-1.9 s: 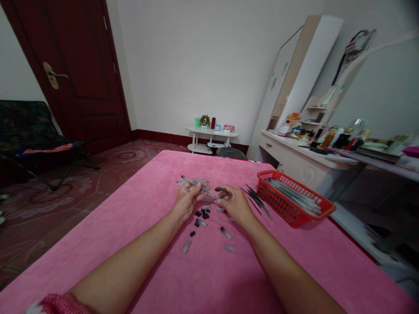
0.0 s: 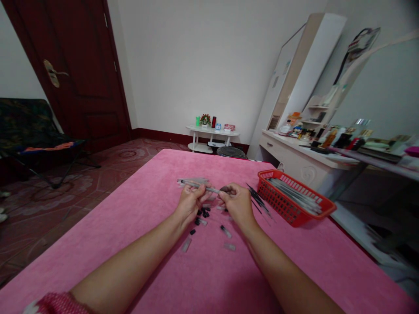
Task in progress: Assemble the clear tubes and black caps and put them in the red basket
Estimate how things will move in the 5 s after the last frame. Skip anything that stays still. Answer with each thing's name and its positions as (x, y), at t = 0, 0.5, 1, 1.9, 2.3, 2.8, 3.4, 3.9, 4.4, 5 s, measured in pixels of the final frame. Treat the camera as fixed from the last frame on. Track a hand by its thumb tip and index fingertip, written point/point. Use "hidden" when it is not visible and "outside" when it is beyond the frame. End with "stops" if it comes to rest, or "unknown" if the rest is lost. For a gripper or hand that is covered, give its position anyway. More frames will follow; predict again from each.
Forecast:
clear pen tube with black end: (198, 186) (203, 187) (238, 174) hidden hidden hidden hidden hidden hidden hidden
clear pen tube: hidden hidden (205, 199) (205, 199) (203, 202) (204, 200) (200, 192) (204, 198) (185, 182) (193, 187)
thin black pen refill: hidden hidden hidden hidden hidden (248, 192) (226, 196) (223, 199) (191, 176) hidden
left hand: (208, 185)/(203, 184) (213, 190)/(207, 188) (201, 187)/(204, 183) (204, 200)/(204, 196) (206, 202)/(204, 199) (206, 203)/(208, 198) (200, 193)/(201, 191) (203, 198)/(208, 197) (188, 184)/(191, 183) (195, 188)/(197, 187)
right hand: (218, 192)/(220, 193) (218, 195)/(220, 196) (250, 180)/(248, 180) (248, 201)/(246, 199) (254, 205)/(255, 202) (257, 203)/(255, 201) (232, 200)/(225, 197) (231, 202)/(224, 199) (216, 194)/(213, 193) (200, 222)/(196, 222)

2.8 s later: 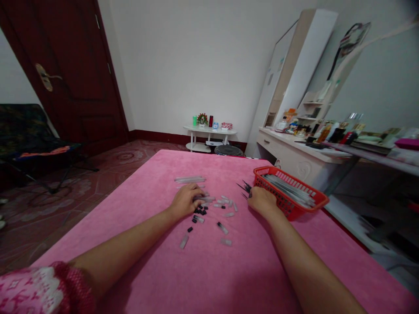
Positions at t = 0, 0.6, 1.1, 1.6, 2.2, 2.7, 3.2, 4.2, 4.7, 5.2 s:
clear pen tube: (200, 198) (196, 191) (200, 196) (181, 181) (189, 186) (197, 194) (199, 195) stops
thin black pen refill: (244, 188) (222, 193) (219, 196) (187, 175) hidden hidden hidden hidden hidden hidden
left hand: (203, 201)/(205, 196) (196, 191)/(198, 190) (199, 197)/(204, 195) (184, 183)/(188, 181) (191, 187)/(193, 185) (195, 195)/(201, 190) (196, 195)/(202, 192) (196, 197)/(203, 194) stops
right hand: (252, 199)/(251, 197) (228, 196)/(221, 195) (227, 198)/(220, 197) (211, 191)/(208, 190) (196, 220)/(192, 220) (215, 195)/(212, 192) (216, 195)/(212, 194) (213, 196)/(213, 198) (214, 194)/(215, 202) (214, 194)/(216, 204)

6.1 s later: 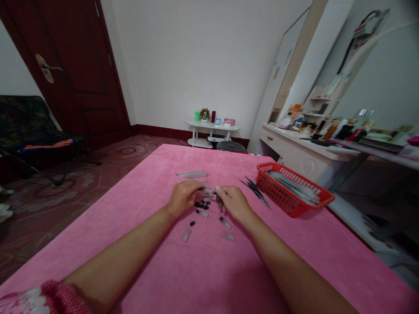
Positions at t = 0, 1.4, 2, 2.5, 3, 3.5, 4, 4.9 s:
clear pen tube: (204, 190) (189, 177) (190, 178) (192, 180) (194, 181) (195, 184) (202, 185) hidden
small black cap: hidden (176, 170) (176, 173) (176, 176) (177, 176) (178, 179) (189, 177) hidden
clear pen cap: hidden (225, 185) (216, 186) (216, 184) (216, 185) (214, 188) (215, 192) hidden
left hand: (200, 190)/(206, 188) (193, 176)/(191, 177) (195, 176)/(193, 178) (195, 178)/(195, 176) (197, 179)/(196, 177) (199, 183)/(191, 183) (208, 186)/(201, 187) (198, 196)/(201, 195)
right hand: (217, 188)/(217, 201) (223, 182)/(225, 185) (217, 187)/(220, 184) (218, 184)/(222, 183) (216, 186)/(220, 184) (218, 187)/(219, 188) (212, 191)/(215, 196) (260, 181)/(258, 178)

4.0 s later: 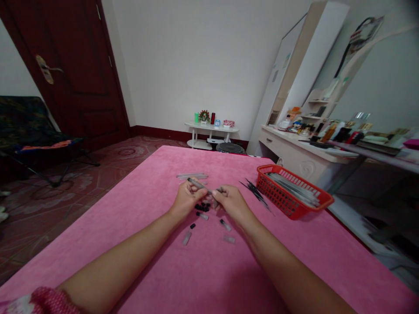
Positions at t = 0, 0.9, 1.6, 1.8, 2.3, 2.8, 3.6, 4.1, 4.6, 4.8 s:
clear pen tube: hidden (200, 192) (199, 188) (199, 187) (199, 187) (199, 189) (193, 184) (198, 187) (199, 190) (200, 191)
thin black pen refill: hidden hidden (234, 197) (234, 196) (227, 189) (226, 192) (206, 181) hidden hidden hidden
small black cap: (227, 209) (227, 209) (227, 209) (227, 209) (227, 209) (227, 209) (227, 209) (226, 208) (223, 192) (219, 194)
left hand: (208, 188)/(201, 189) (198, 198)/(201, 197) (194, 191)/(201, 188) (194, 191)/(203, 188) (194, 191)/(201, 188) (194, 191)/(201, 189) (193, 187)/(199, 184) (194, 189)/(201, 187) (199, 192)/(205, 190) (198, 192)/(205, 191)
right hand: (212, 193)/(214, 198) (259, 182)/(258, 180) (246, 200)/(249, 197) (242, 200)/(245, 198) (241, 194)/(237, 193) (240, 196)/(237, 195) (230, 182)/(229, 179) (227, 209)/(223, 209) (223, 194)/(222, 194) (220, 196)/(220, 193)

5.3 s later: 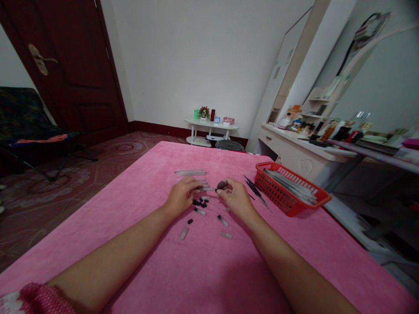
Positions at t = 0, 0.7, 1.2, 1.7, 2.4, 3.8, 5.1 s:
clear pen tube: (200, 188) (200, 190) (206, 193) (207, 193) (206, 193) (187, 177) (194, 180)
small black cap: (217, 189) (216, 190) (218, 193) hidden hidden (177, 162) (178, 172)
clear pen cap: (227, 235) (227, 235) (227, 235) (227, 235) (227, 235) (226, 234) (213, 192)
left hand: (197, 189)/(204, 187) (198, 192)/(207, 189) (200, 194)/(208, 192) (200, 195)/(210, 193) (199, 194)/(209, 192) (191, 175)/(186, 174) (199, 178)/(195, 178)
right hand: (219, 191)/(218, 189) (219, 191)/(215, 191) (221, 193)/(219, 193) (220, 186)/(221, 199) (219, 189)/(222, 198) (227, 239)/(227, 230) (215, 195)/(214, 193)

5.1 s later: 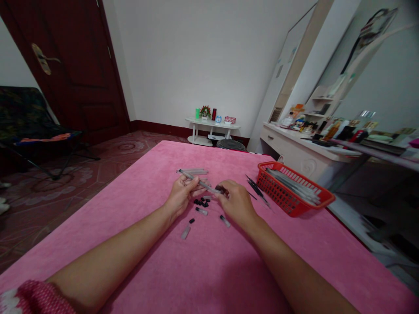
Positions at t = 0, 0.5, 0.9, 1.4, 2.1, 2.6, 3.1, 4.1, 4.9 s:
clear pen tube: (196, 180) (197, 182) (204, 185) (289, 167) hidden hidden hidden hidden hidden
clear pen tube: hidden hidden hidden hidden (201, 192) (201, 189) (202, 191) (194, 183) (199, 185)
thin black pen refill: (249, 192) (249, 192) (249, 192) (249, 192) (249, 191) (229, 193) (226, 194) (226, 184) (226, 191)
small black cap: (180, 171) (180, 174) (190, 177) hidden hidden hidden hidden hidden hidden
left hand: (201, 178)/(197, 177) (202, 180)/(196, 179) (212, 189)/(209, 186) (197, 186)/(200, 183) (200, 192)/(201, 191) (197, 191)/(202, 190) (199, 192)/(204, 191) (195, 184)/(199, 182) (194, 188)/(200, 186)
right hand: (217, 195)/(216, 193) (217, 194)/(218, 195) (215, 196)/(215, 200) (291, 171)/(294, 171) (253, 195)/(252, 192) (238, 195)/(234, 194) (234, 196)/(229, 195) (232, 184)/(229, 185) (237, 194)/(233, 193)

